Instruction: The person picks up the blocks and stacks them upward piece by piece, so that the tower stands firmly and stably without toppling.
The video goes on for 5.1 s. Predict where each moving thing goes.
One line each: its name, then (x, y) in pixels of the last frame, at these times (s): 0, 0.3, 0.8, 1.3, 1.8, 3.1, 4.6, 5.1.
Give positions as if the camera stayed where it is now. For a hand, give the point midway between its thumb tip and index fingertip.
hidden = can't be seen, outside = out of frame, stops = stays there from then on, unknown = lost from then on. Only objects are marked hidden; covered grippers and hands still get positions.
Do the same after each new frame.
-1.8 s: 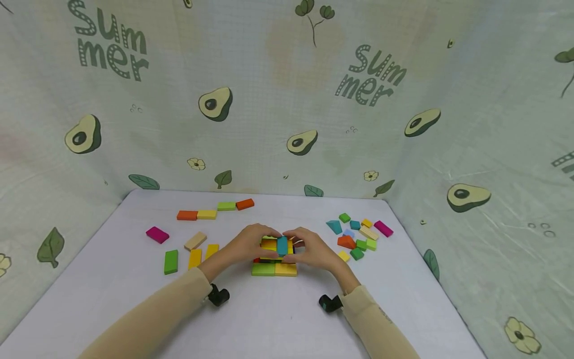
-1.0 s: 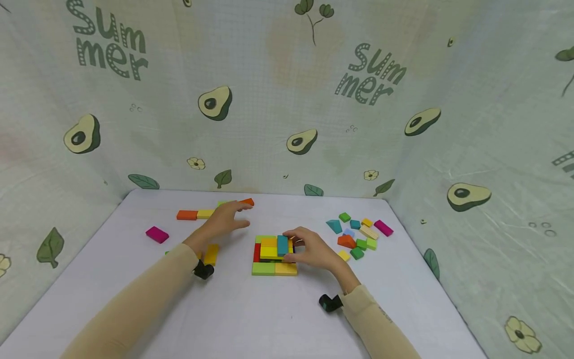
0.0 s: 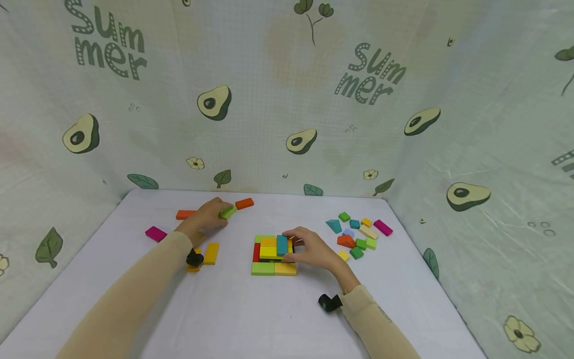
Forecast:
light green block: (229, 211) (230, 213) (232, 221) (248, 226) (270, 244) stops
left hand: (229, 216) (229, 217) (232, 225) (251, 230) (272, 248) (274, 249) (208, 232) (194, 241)

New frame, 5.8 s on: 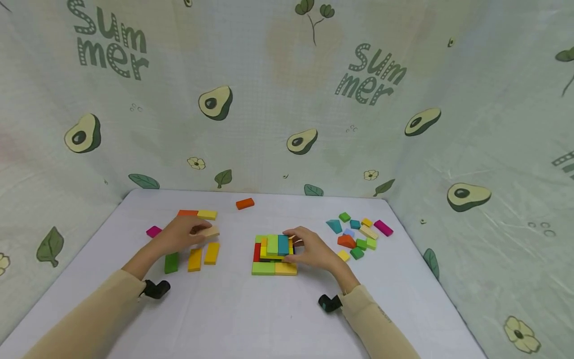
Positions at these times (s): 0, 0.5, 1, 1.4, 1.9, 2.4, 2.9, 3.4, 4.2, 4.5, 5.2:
natural wood block: (208, 232) (252, 232) (274, 236) (277, 236) stops
golden yellow block: (212, 253) (212, 253) (212, 253) (212, 253) (212, 253) (212, 253) (212, 253) (212, 253) (222, 256) (227, 259) (254, 241)
left hand: (206, 236) (250, 237) (274, 239) (273, 239) (274, 241) (274, 240) (259, 237) (215, 248) (220, 257) (222, 260) (248, 247)

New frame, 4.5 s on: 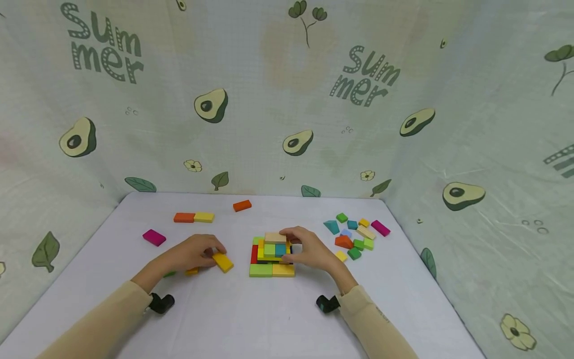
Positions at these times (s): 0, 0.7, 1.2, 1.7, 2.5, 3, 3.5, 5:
golden yellow block: (223, 261) (250, 243) (272, 245) stops
pale yellow block: (204, 217) (204, 217) (204, 217) (204, 217) (204, 217) (204, 217) (204, 217) (236, 223)
left hand: (219, 263) (245, 249) (268, 249) (271, 252) (272, 252) (251, 238) (221, 217) (237, 226)

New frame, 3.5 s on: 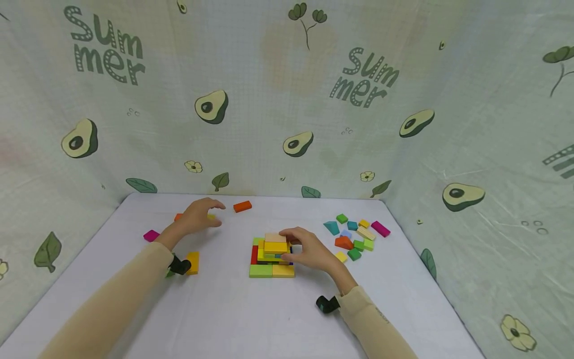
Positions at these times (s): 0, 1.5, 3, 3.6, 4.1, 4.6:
pale yellow block: (210, 217) (236, 223) (273, 235) stops
left hand: (221, 218) (238, 227) (270, 239) (273, 239) (273, 239) (266, 227)

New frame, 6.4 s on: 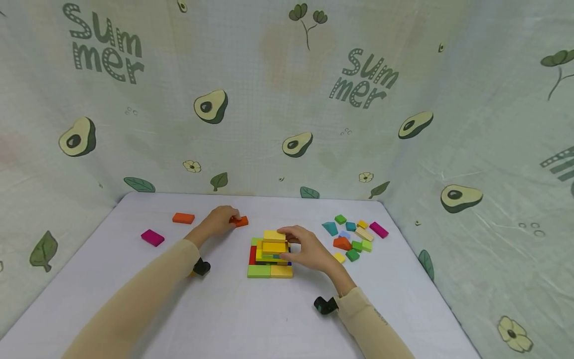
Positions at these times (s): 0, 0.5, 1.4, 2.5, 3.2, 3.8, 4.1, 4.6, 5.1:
dark orange block: (239, 221) (241, 236) (265, 242) (274, 244) stops
golden yellow block: (190, 261) (190, 261) (190, 261) (190, 261) (190, 261) (190, 261) (185, 265) (197, 267) (214, 253)
left hand: (236, 225) (241, 240) (265, 245) (272, 250) (245, 244) (198, 262) (191, 267) (197, 270) (211, 257)

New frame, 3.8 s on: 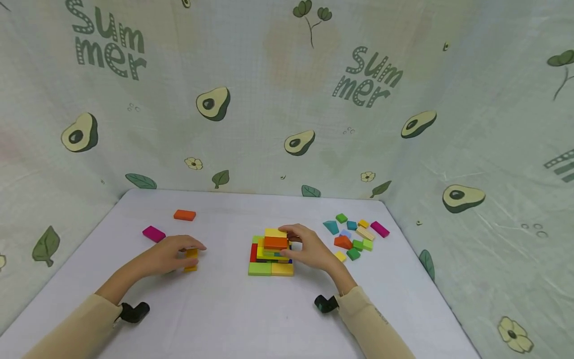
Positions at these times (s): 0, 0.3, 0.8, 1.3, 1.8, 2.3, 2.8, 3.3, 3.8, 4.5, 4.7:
golden yellow block: (191, 260) (191, 263) (201, 264) (217, 251) (246, 230) (271, 229) (276, 231) stops
left hand: (200, 260) (192, 264) (199, 268) (213, 254) (244, 234) (269, 232) (273, 234) (271, 234) (271, 234) (253, 222) (229, 210)

